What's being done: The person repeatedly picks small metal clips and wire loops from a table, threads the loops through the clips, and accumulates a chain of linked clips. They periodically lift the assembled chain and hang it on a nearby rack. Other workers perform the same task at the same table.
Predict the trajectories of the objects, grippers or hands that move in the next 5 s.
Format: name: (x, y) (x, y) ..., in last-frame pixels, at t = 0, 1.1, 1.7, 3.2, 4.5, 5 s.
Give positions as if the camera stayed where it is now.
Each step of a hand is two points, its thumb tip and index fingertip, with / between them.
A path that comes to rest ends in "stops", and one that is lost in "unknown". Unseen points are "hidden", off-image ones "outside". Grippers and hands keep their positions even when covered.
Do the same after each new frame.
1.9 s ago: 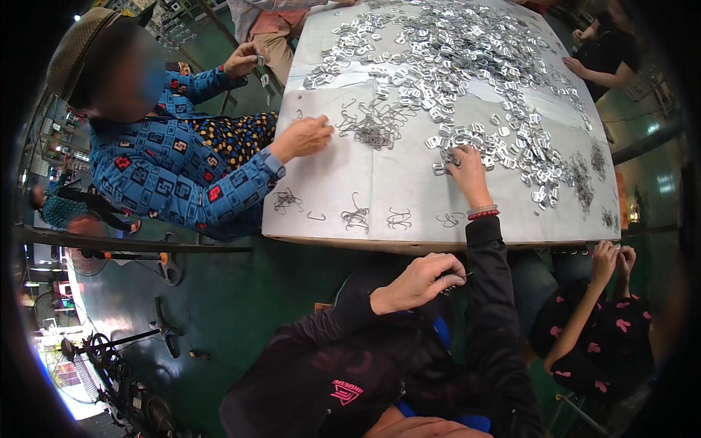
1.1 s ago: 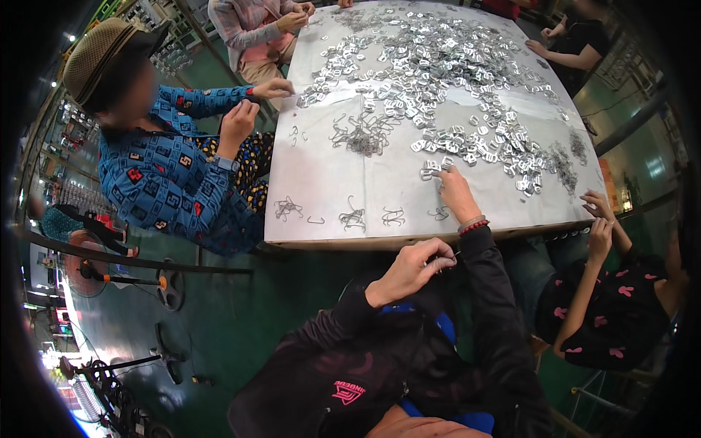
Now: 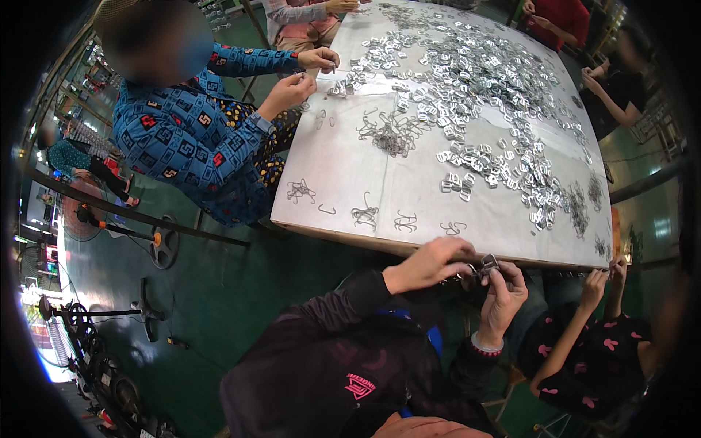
chain of linked metal clips: (462, 274) (472, 279) (474, 274) (475, 263) (462, 280) (458, 286)
small silver metal clip: (489, 263) (491, 276) (479, 274) hidden hidden hidden
small silver metal clip: hidden hidden hidden (481, 258) (482, 276) (478, 282)
left hand: (467, 271)/(469, 254) (390, 137)/(384, 137) (473, 276)/(473, 272) (466, 268)/(467, 264) (408, 135)/(403, 132) (405, 147)/(403, 141)
right hand: (493, 270)/(498, 263) (494, 286)/(497, 283) (476, 280)/(481, 274) (484, 267)/(487, 256) (487, 284)/(492, 279) (484, 289)/(488, 283)

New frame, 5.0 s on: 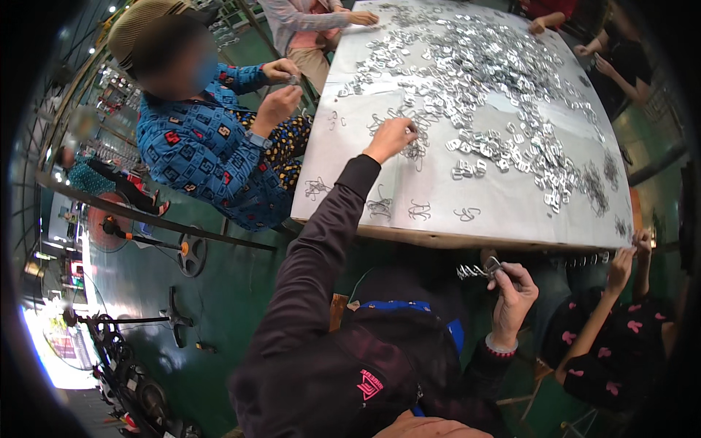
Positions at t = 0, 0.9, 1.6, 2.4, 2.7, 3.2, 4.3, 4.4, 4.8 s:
chain of linked metal clips: (472, 270) (470, 265) (472, 272) (475, 262) (470, 266) (464, 257) (467, 255) (469, 252) (474, 249)
small silver metal clip: hidden hidden hidden hidden hidden (480, 170) (488, 247) stops
left hand: (415, 139)/(412, 134) (406, 158)/(407, 145) (407, 154)/(408, 145) (485, 255)/(486, 250) (482, 257)/(484, 255) (471, 259)/(475, 253) (470, 247)/(475, 231) (452, 206)/(454, 196) (421, 174)/(420, 172)
right hand: (498, 272)/(502, 265) (496, 272)/(499, 264) (496, 276)/(499, 268) (485, 266)/(489, 258) (487, 269)/(491, 258) (484, 169)/(479, 158) (495, 255)/(498, 247) stops

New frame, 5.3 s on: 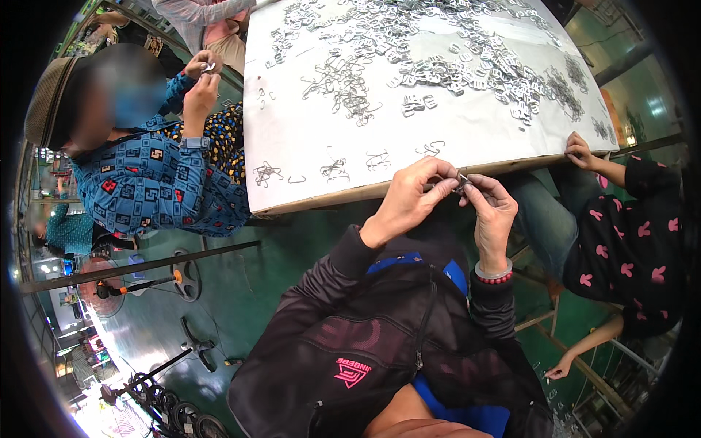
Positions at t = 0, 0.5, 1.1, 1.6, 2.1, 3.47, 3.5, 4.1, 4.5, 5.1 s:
chain of linked metal clips: (455, 187) (446, 186) (440, 180) (443, 182) (447, 176) (460, 192) (459, 190) (452, 208) (424, 205) (463, 203)
small silver metal clip: hidden hidden (446, 124) (461, 163) (464, 162) hidden hidden hidden hidden hidden
small silver metal clip: hidden hidden hidden hidden hidden hidden hidden (438, 109) (476, 177) (487, 186)
left hand: (452, 184)/(453, 178) (453, 188)/(454, 180) (446, 181)/(446, 176) (451, 190)/(451, 177) (370, 107)/(366, 106) (453, 194)/(457, 188) (453, 194)/(457, 188) (461, 214)/(458, 208) (465, 208)/(462, 201) (469, 205)/(467, 198)
right hand: (468, 186)/(469, 176) (476, 170)/(472, 162) (454, 128)/(450, 118) (470, 170)/(471, 159) (474, 167)/(474, 159) (470, 173)/(468, 164) (472, 163)/(470, 156) (437, 106)/(440, 107) (485, 182)/(486, 169) (493, 195)/(496, 184)

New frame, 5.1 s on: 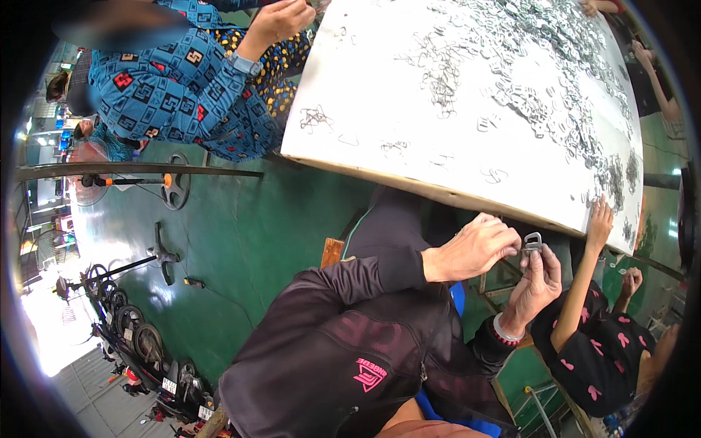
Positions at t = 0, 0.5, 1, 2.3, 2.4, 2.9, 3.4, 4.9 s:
chain of linked metal clips: (506, 247) (495, 226) (497, 235) (483, 221) (482, 217) (491, 219) (490, 219) (508, 231)
small silver metal clip: (532, 242) (521, 232) (522, 231) hidden hidden hidden hidden hidden
small silver metal clip: hidden hidden hidden (493, 113) (500, 126) (512, 197) (515, 215) (523, 224)
left hand: (512, 254)/(513, 247) (439, 110)/(435, 106) (430, 81)/(427, 82) (488, 224)/(494, 220) (488, 221)/(492, 217) (495, 218)/(497, 212) (494, 223)/(498, 211) (516, 231)/(518, 219)
right hand: (532, 253)/(541, 245) (521, 244)/(530, 236) (526, 243)/(535, 232) (495, 121)/(491, 109) (504, 133)/(500, 123) (521, 204)/(523, 191) (520, 225)/(524, 218) (520, 232)/(527, 225)

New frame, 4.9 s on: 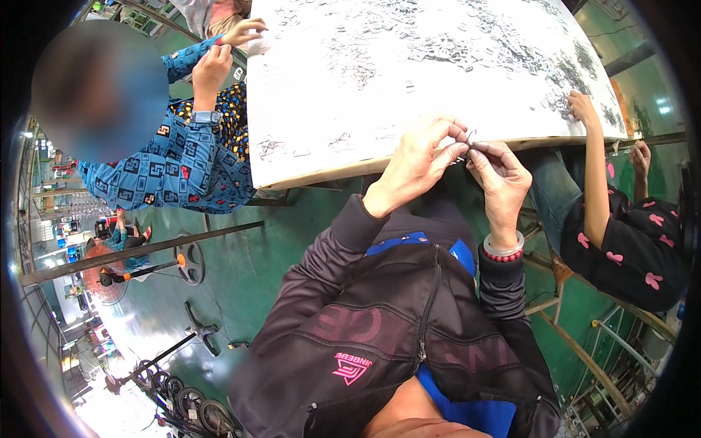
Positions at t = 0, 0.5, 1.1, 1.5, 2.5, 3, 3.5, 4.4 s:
chain of linked metal clips: (460, 155) (447, 148) (437, 160) (444, 171) (450, 163) (451, 172) (445, 170) (451, 181)
small silver metal clip: (412, 87) (413, 91) (415, 96) (453, 121) (478, 154) (476, 151) (473, 153) (477, 162)
left hand: (466, 150)/(462, 139) (462, 146)/(459, 137) (439, 147)/(440, 143) (454, 156)/(453, 150) (368, 92)/(363, 93) (358, 84)/(355, 83) (334, 78)/(332, 77) (335, 75)/(332, 73)
right hand: (474, 152)/(477, 142) (470, 150)/(470, 140) (418, 95)/(414, 87) (461, 122)/(457, 109) (489, 163)/(491, 150) (488, 160)/(490, 147) (484, 163)/(486, 148) (488, 171)/(491, 159)

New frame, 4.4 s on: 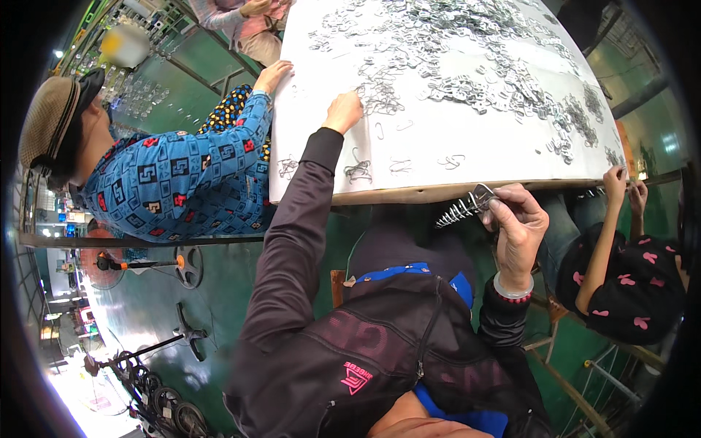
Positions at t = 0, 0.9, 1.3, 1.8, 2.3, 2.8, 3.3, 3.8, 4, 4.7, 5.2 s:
chain of linked metal clips: (457, 210) (468, 197) (467, 192) (454, 189) (456, 183) (455, 182) (457, 189) (473, 182) (474, 174) (647, 364) hidden
small silver metal clip: hidden hidden hidden (485, 114) (469, 142) (475, 170) (473, 174) (481, 175) (513, 199) hidden hidden
bent wire hook: hidden hidden hidden (406, 121) (406, 121) (406, 121) (405, 118) (480, 169) (491, 165) hidden hidden
left hand: (358, 104)/(355, 102) (476, 185)/(477, 177) (468, 195)/(473, 191) (457, 192)/(459, 188) (462, 184)/(464, 177) (462, 187)/(462, 177) (407, 124)/(402, 121) (476, 173)/(474, 165) (486, 173)/(484, 166) (370, 120)/(373, 118) (497, 145)/(500, 143)
right hand: (491, 203)/(495, 193) (480, 193)/(483, 181) (497, 129)/(493, 129) (480, 113)/(486, 112) (474, 146)/(473, 137) (482, 177)/(487, 168) (480, 183)/(483, 175) (483, 180)/(486, 169) (485, 180)/(489, 170) unknown

